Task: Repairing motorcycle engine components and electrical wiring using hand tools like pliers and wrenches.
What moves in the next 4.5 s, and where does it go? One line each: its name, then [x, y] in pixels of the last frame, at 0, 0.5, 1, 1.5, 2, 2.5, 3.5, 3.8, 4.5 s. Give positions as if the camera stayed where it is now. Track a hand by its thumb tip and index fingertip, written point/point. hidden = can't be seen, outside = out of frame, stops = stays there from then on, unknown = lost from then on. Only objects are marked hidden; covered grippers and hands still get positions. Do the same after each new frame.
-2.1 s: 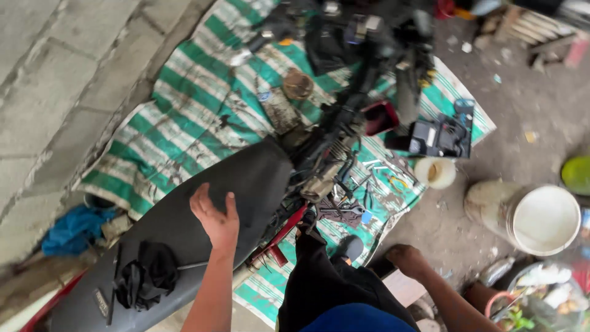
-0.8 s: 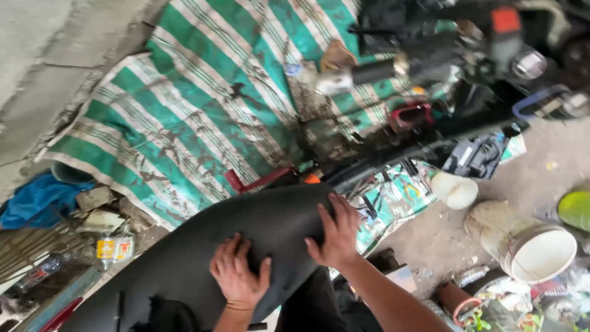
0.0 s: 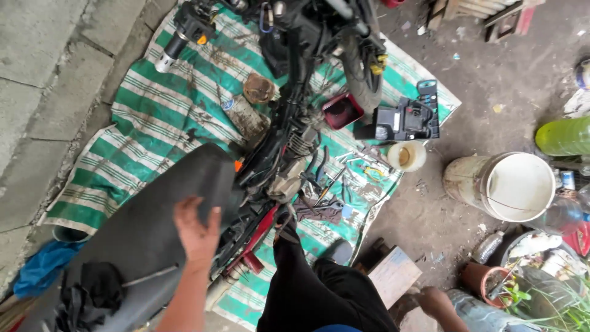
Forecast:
left hand: [215, 209]/[203, 202] [310, 267]/[305, 261] [293, 285]/[289, 284] [302, 224]/[300, 228] [373, 193]/[376, 187] [374, 144]/[357, 141] [428, 175]/[418, 176] [405, 191]/[401, 191] [398, 235]/[393, 236]
right hand: [411, 298]/[418, 300] [423, 302]/[422, 295] [441, 313]/[439, 311] [449, 270]/[444, 267] [443, 179]/[440, 180] [430, 149]/[432, 151] [456, 188]/[453, 186] [434, 163]/[429, 166] [394, 217]/[393, 221]

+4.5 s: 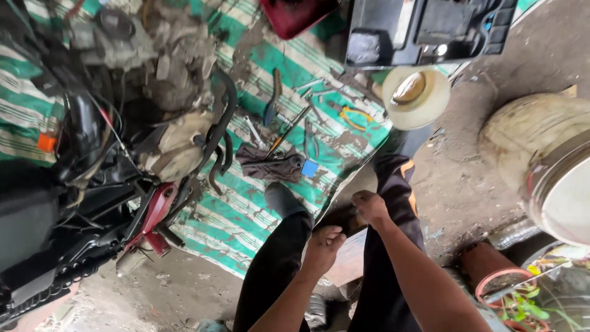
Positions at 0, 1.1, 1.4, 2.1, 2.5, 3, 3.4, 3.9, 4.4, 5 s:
green-handled pliers: [311, 140] [309, 140] [323, 201] outside hidden hidden hidden hidden hidden hidden
left hand: [343, 236]/[341, 230] [293, 245]/[296, 240] [272, 274]/[276, 262] unknown
right hand: [354, 199]/[354, 203] [313, 151]/[320, 154] [343, 221]/[330, 205] outside outside outside unknown

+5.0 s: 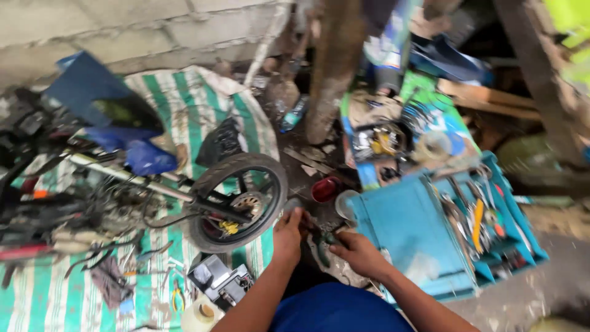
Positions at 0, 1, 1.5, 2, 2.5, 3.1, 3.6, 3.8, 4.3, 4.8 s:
green-handled pliers: [322, 244] [226, 92] [205, 34] [173, 18] [103, 12] outside outside outside outside outside
left hand: [298, 208]/[300, 208] outside outside outside outside outside [12, 21]/[28, 40] outside [15, 23]/[35, 42] [75, 28]/[85, 39]
right hand: [332, 245]/[338, 249] [234, 91]/[239, 95] [208, 36]/[217, 39] [177, 17]/[187, 20] [112, 13]/[117, 7] outside outside outside [40, 84]/[47, 85] [80, 83]/[76, 85]

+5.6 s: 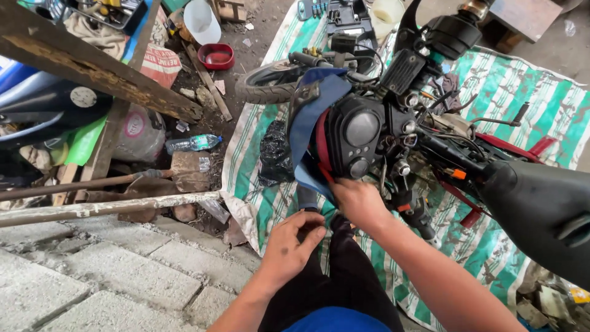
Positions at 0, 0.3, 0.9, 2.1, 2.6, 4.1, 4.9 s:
orange-handled wire stripper: [326, 175] [326, 190] [357, 259] [363, 258] [378, 249] [381, 241] [375, 238]
grey electrical cable: [378, 177] [378, 177] [378, 177] [378, 177] [378, 176] [387, 187] [380, 190]
left hand: [323, 227]/[324, 218] [305, 211]/[305, 202] [338, 283]/[366, 267] [369, 222]/[366, 199] [371, 188]/[366, 194] [385, 194]/[375, 185] [376, 196]/[366, 188]
right hand: [342, 194]/[331, 185] [350, 224]/[349, 217] [394, 301]/[389, 276] [369, 281]/[344, 247] [386, 272]/[359, 248] [391, 259]/[360, 239] [378, 255]/[354, 233]

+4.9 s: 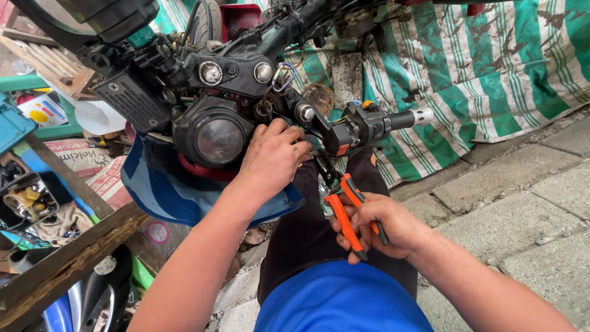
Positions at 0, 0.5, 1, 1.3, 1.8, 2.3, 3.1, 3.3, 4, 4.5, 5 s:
orange-handled wire stripper: [344, 201] [331, 207] [323, 206] [317, 204] [316, 202] [345, 200] [337, 203] [326, 203] [298, 184] [324, 215] [345, 204]
right hand: [354, 224]/[326, 210] [333, 236]/[319, 227] [321, 239]/[311, 227] [314, 234]/[305, 221] [312, 230]/[307, 212] [351, 220]/[329, 205] [341, 227]/[321, 212] [328, 233]/[317, 221] [288, 198]/[290, 183] [327, 246]/[311, 229] [359, 221]/[322, 210]

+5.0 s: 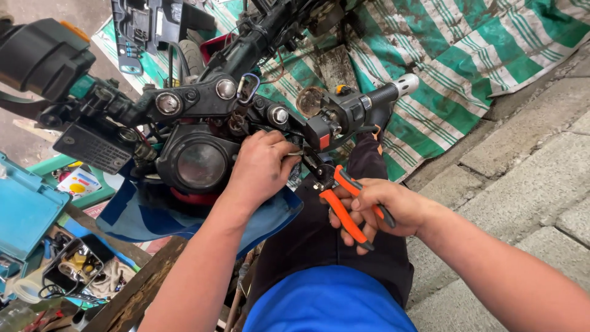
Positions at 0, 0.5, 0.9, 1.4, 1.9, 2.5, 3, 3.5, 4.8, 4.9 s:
orange-handled wire stripper: [341, 194] [323, 203] [296, 186] [332, 213] [405, 133] [406, 129] [410, 127] [407, 127] [397, 136] [400, 130]
right hand: [357, 208]/[322, 207] [328, 232]/[317, 222] [286, 205]/[282, 191] [339, 244]/[328, 230] [417, 132]/[398, 125] [413, 134]/[391, 120] [417, 137]/[395, 118] [416, 138]/[392, 119] [406, 142]/[384, 126] [410, 137]/[386, 120]

